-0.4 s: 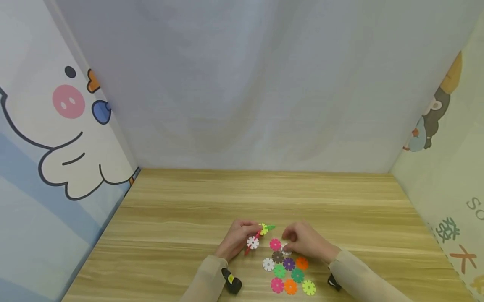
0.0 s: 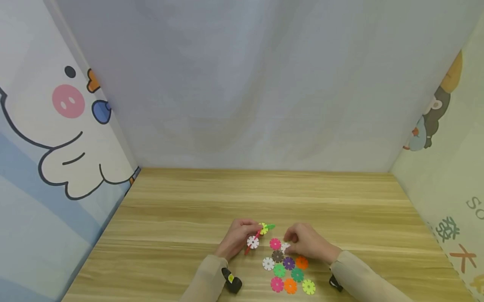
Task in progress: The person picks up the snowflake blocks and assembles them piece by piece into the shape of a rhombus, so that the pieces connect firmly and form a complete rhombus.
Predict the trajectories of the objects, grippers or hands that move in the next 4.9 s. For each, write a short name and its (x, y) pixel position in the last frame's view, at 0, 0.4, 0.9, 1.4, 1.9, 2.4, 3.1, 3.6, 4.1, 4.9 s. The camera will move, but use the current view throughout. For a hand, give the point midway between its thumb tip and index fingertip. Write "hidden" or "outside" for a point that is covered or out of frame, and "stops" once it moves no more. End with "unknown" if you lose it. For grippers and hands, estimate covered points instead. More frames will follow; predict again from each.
white snowflake block: (286, 248) (287, 247) (287, 239) (285, 231) (281, 227) (279, 227) stops
right hand: (278, 241) (279, 240) (280, 233) (279, 225) (276, 221) (275, 221) stops

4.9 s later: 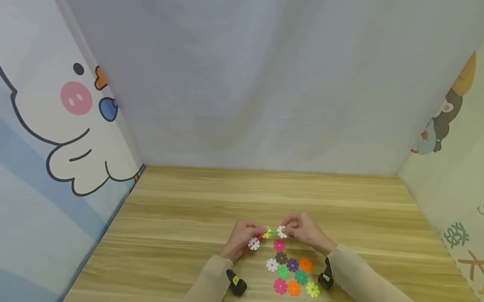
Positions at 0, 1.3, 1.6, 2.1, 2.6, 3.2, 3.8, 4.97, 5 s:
chain of linked snowflake blocks: (260, 237) (257, 241) (256, 245) stops
white snowflake block: (283, 232) (277, 231) (274, 230) (272, 231) (271, 229) stops
right hand: (277, 224) (271, 222) (269, 222) (267, 221) (265, 218) (268, 220) (272, 234) stops

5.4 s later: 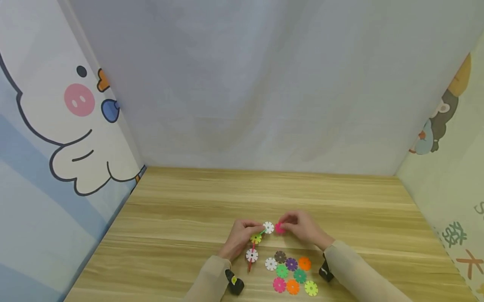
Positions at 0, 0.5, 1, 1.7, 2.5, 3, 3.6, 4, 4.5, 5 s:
pink snowflake block: (280, 228) (277, 224) (275, 223) (273, 224) stops
right hand: (274, 222) (272, 219) (269, 220) (267, 220) (267, 222) (267, 221) (270, 220) (275, 227) (276, 243) (274, 247)

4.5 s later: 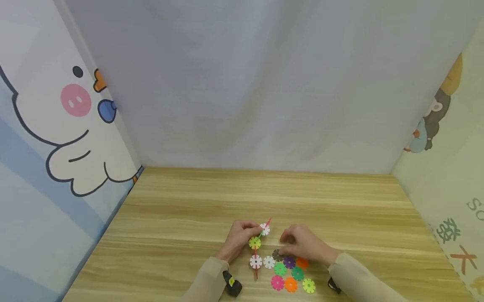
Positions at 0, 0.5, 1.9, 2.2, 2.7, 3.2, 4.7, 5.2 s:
brown snowflake block: (278, 255) (277, 254) (278, 225) (277, 218) (274, 215) (273, 216) (274, 220) (274, 220)
right hand: (274, 242) (271, 246) (274, 220) (273, 213) (271, 210) (270, 210) (270, 213) (271, 214)

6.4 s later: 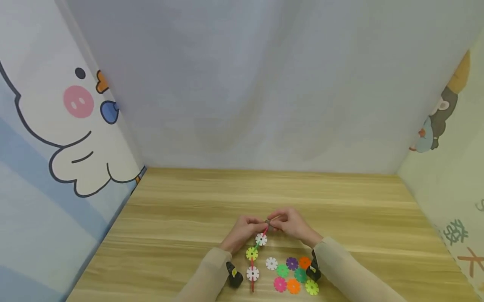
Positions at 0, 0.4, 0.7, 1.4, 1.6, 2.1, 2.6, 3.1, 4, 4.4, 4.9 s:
white snowflake block: (271, 263) (271, 263) (271, 263) (271, 261) (272, 258) (274, 241) (274, 229) (273, 227) (270, 229) stops
right hand: (265, 216) (270, 228) (267, 243) (266, 255) (266, 252) (270, 235) (270, 225) stops

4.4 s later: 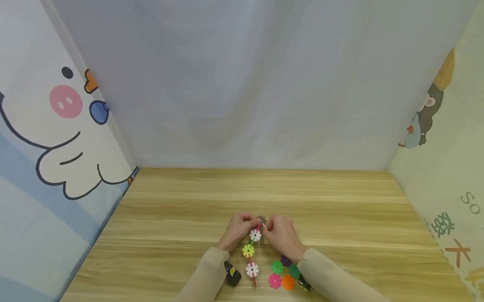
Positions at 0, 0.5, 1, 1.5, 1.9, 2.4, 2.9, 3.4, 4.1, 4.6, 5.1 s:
orange snowflake block: (298, 261) (298, 261) (298, 261) (298, 261) (298, 261) (298, 261) (299, 259) (298, 250) (286, 241) (274, 240) (271, 239)
right hand: (261, 226) (261, 224) (260, 225) (267, 230) (285, 237) (292, 248) (293, 252) (292, 246) (281, 233) (270, 232) (267, 232)

